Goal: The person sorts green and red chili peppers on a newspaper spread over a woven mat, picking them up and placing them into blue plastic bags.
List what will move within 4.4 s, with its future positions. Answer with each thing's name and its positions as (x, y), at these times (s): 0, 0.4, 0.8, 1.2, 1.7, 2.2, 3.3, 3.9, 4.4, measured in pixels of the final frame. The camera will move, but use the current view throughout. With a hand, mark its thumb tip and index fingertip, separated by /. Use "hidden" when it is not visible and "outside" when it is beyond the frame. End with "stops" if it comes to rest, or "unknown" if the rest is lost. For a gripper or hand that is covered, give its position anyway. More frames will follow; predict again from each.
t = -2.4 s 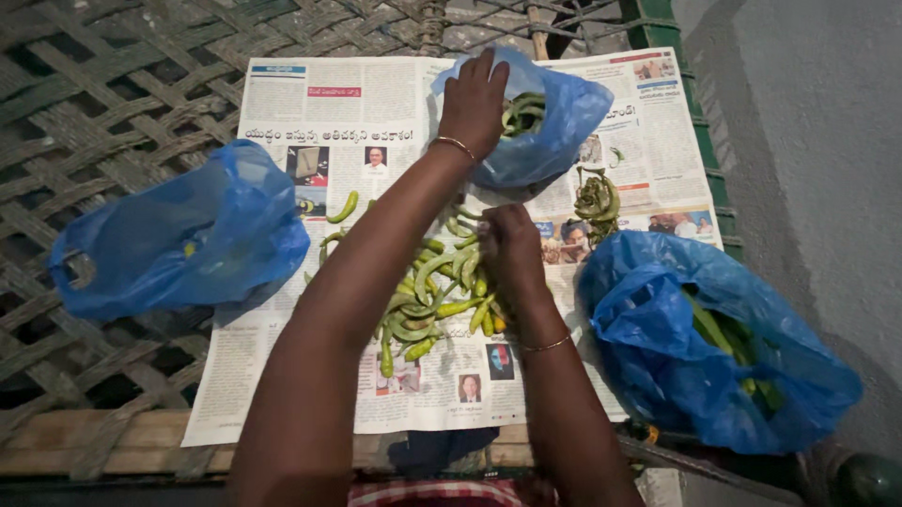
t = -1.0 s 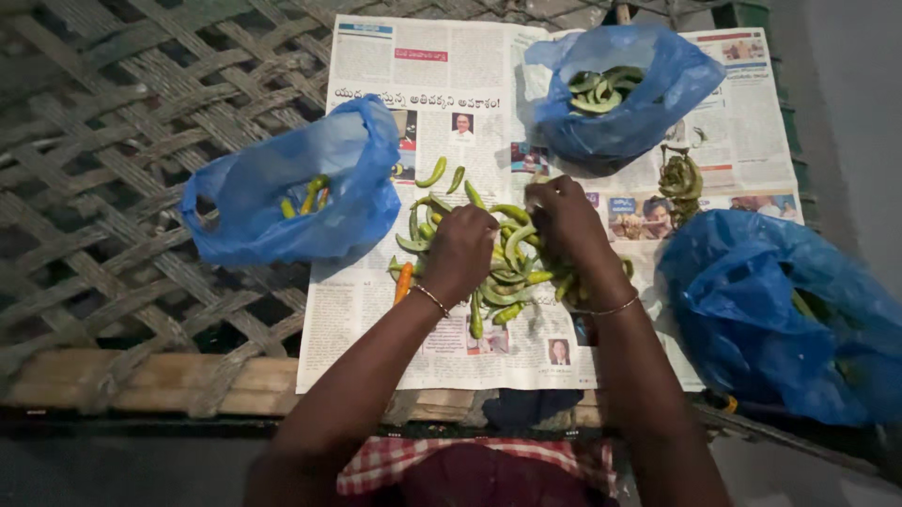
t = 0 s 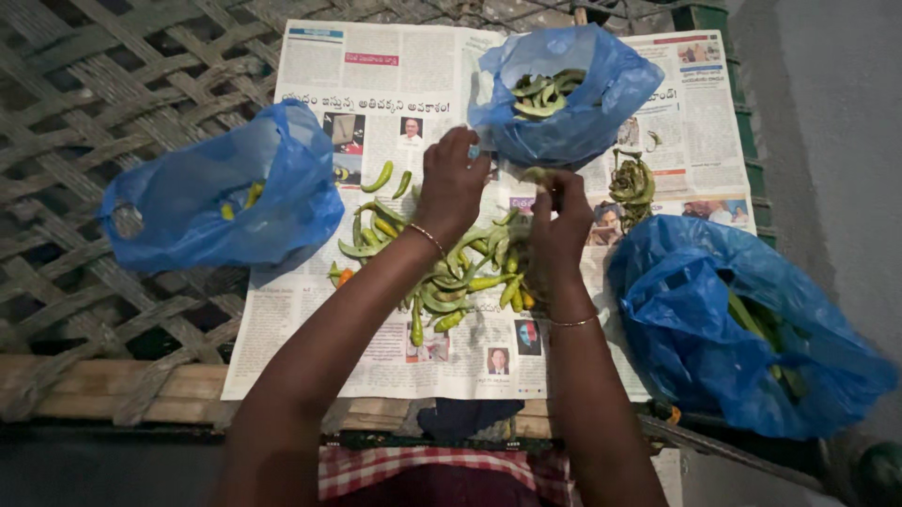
blue plastic bag of flat green pods: (558, 96) (558, 96) (563, 92) (566, 84) (533, 100) stops
bunch of flat green pods: (538, 176) (550, 87) (555, 85) hidden hidden hidden hidden hidden hidden
left hand: (483, 178)/(486, 166) (535, 81)/(532, 69) (529, 102)/(535, 50) (513, 100)/(525, 94) (423, 138)/(419, 131) (362, 210)/(360, 206) (455, 161)/(452, 150) (506, 79)/(520, 48) (461, 320)/(471, 284)
right hand: (544, 191)/(549, 178) (564, 79)/(559, 73) (592, 69)/(590, 63) (601, 113)/(592, 109) (581, 199)/(582, 186) (412, 246)/(406, 225) (574, 137)/(583, 115) (599, 82)/(604, 59) (535, 260)/(531, 239)

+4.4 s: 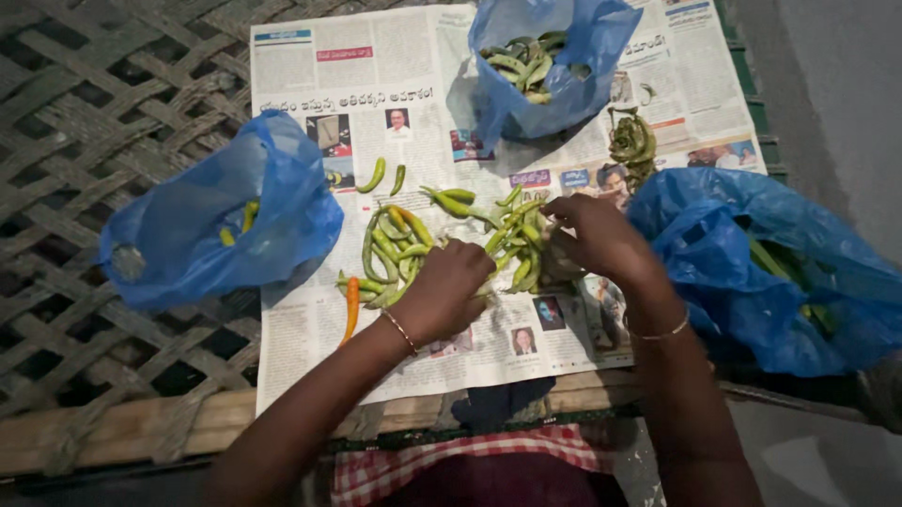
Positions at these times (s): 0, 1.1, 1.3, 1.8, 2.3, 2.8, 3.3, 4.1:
left hand: (485, 306)/(490, 268) (393, 215)/(386, 200) (386, 217)/(384, 202) (429, 286)/(426, 242) (446, 263)/(437, 222) (418, 233)/(417, 235) (423, 258)/(423, 246) (459, 287)/(449, 278)
right hand: (552, 234)/(545, 212) (512, 223)/(510, 211) (486, 254)/(478, 226) (483, 234)/(479, 217) (521, 215)/(520, 202) (489, 270)/(480, 247) (486, 267)/(470, 246) (507, 230)/(507, 218)

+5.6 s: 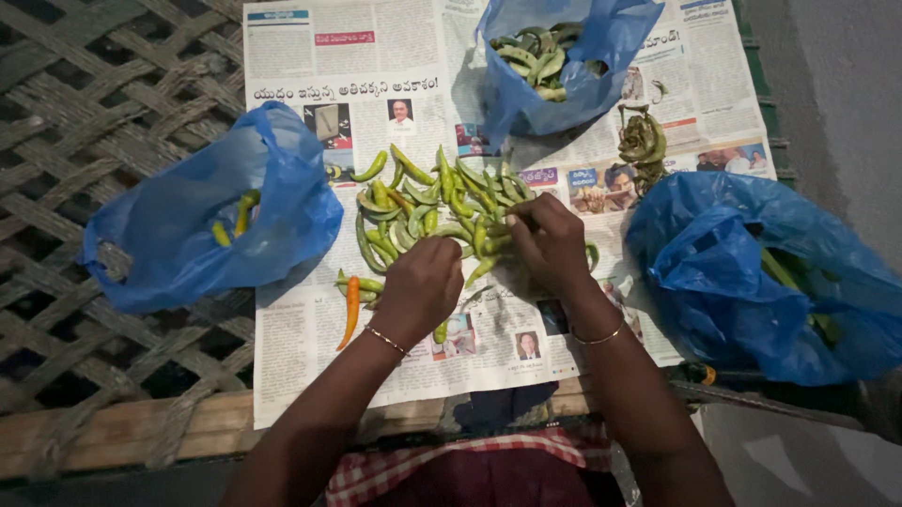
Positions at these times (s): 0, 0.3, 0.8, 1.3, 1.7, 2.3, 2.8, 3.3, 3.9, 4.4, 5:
thin dark green pod: hidden hidden (521, 242) (529, 195) (565, 181) (557, 181) outside (606, 31) (519, 104) stops
left hand: (460, 265)/(455, 260) (484, 281)/(466, 264) (372, 189)/(370, 191) (358, 197)/(360, 205) (367, 231)/(362, 220) (374, 209)/(357, 190) outside (524, 48)/(544, 33) (524, 204)/(526, 197) (454, 236)/(452, 214) (464, 250)/(460, 225)
right hand: (513, 222)/(514, 214) (511, 242)/(499, 214) (521, 219)/(519, 221) (525, 214)/(540, 194) (562, 191)/(559, 177) (553, 189)/(559, 180) outside (633, 20)/(619, 4) (558, 184)/(554, 177) (510, 231)/(514, 207) (511, 228)/(516, 212)

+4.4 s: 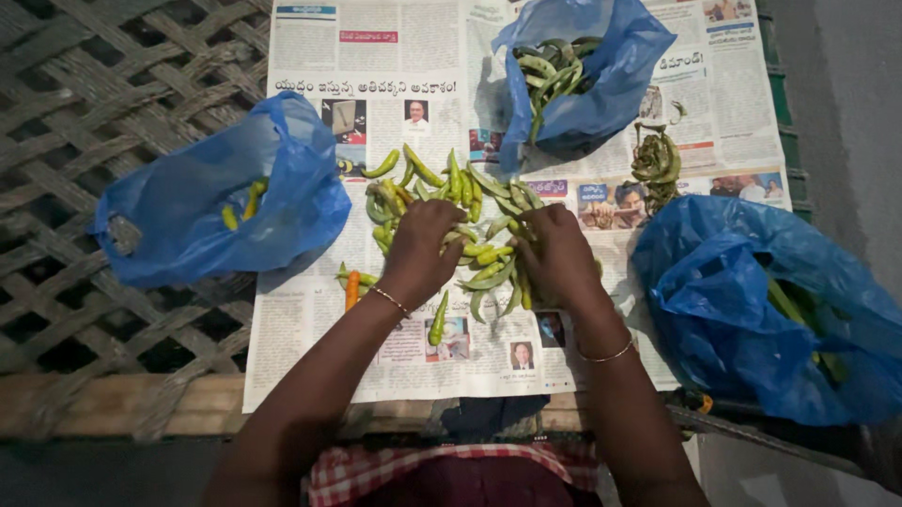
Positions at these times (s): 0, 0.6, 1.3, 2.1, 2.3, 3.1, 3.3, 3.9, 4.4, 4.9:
green chili pepper: hidden hidden (531, 214) (533, 218) (535, 216) (511, 244) (508, 247) (481, 242) hidden hidden
left hand: (462, 242)/(461, 221) (471, 257)/(469, 233) (467, 264)/(461, 252) (434, 199)/(443, 205) (449, 217)/(459, 217) (434, 204)/(432, 209) (456, 239)/(451, 237) (411, 238)/(413, 233) (185, 191)/(163, 167) (429, 263)/(433, 251)
right hand: (518, 242)/(523, 219) (518, 239)/(524, 224) (532, 227)/(537, 210) (536, 225)/(536, 201) (535, 225)/(538, 196) (513, 246)/(504, 232) (514, 253)/(498, 240) (488, 258)/(467, 229) (222, 182)/(188, 153) (513, 212)/(511, 203)

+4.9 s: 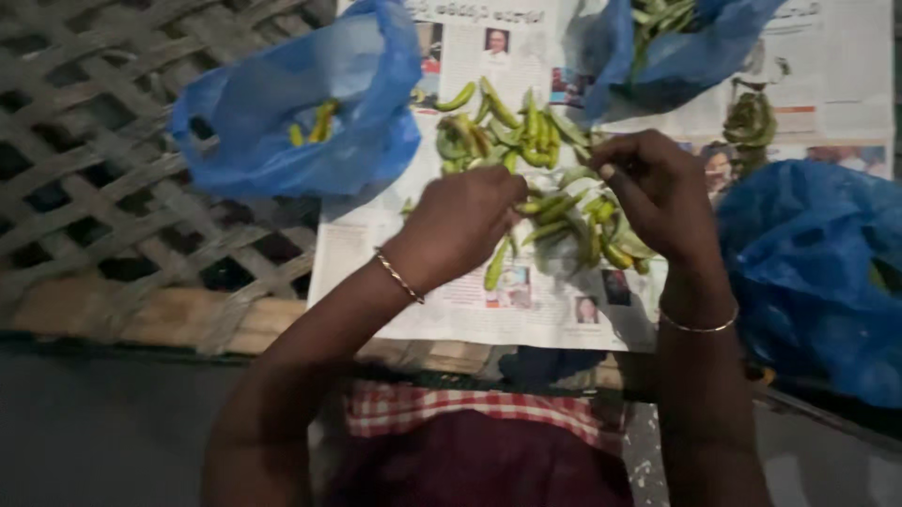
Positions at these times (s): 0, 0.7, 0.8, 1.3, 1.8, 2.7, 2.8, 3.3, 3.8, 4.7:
green chili pepper: hidden hidden hidden hidden (576, 193) (324, 112) (319, 141) (319, 141) (319, 141) hidden
green chili pepper: hidden (536, 202) (536, 202) (529, 201) (530, 192) (285, 117) (302, 123) stops
bunch of flat green pods: hidden hidden hidden hidden hidden hidden hidden hidden (504, 231) (714, 30)
left hand: (507, 216)/(513, 204) (529, 234)/(523, 218) (513, 214)/(509, 205) (512, 221)/(531, 205) (513, 208)/(532, 187) (216, 97)/(216, 75) (232, 105)/(232, 91) (474, 237)/(470, 228) (460, 235)/(442, 231) (645, 20)/(635, 7)
right hand: (602, 170)/(601, 160) (572, 239)/(579, 229) (591, 225)/(595, 214) (548, 236)/(539, 211) (581, 199)/(588, 173) (340, 128)/(323, 96) (370, 139)/(358, 117) (534, 226)/(531, 214) (503, 260)/(501, 243) (733, 36)/(731, 14)

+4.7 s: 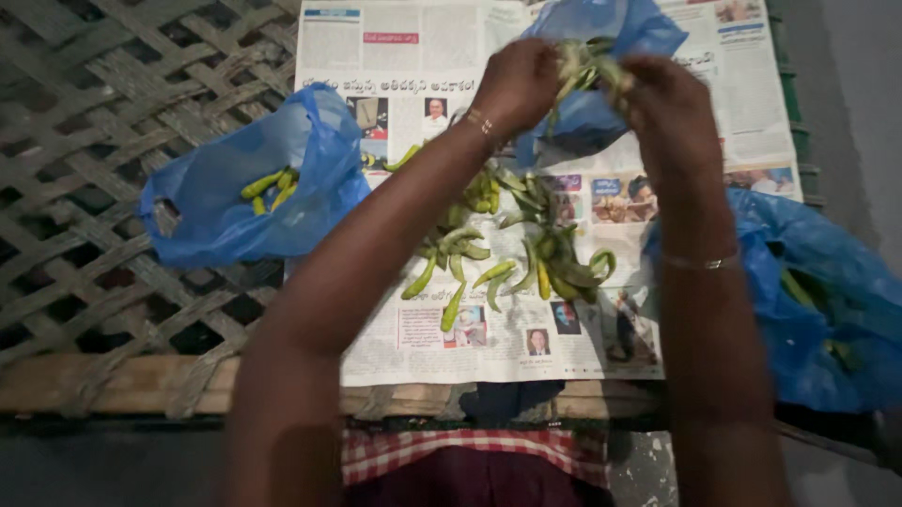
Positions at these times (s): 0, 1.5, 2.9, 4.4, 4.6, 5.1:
left hand: (561, 69)/(551, 58) (499, 185)/(502, 173) (528, 200)/(524, 187) (485, 248)/(494, 232) (469, 224)/(476, 213) (496, 301)/(493, 288)
right hand: (627, 84)/(624, 64) (583, 190)/(593, 178) (581, 182)/(582, 175) (544, 260)/(526, 236) (590, 230)/(581, 220) (541, 278)/(549, 268)

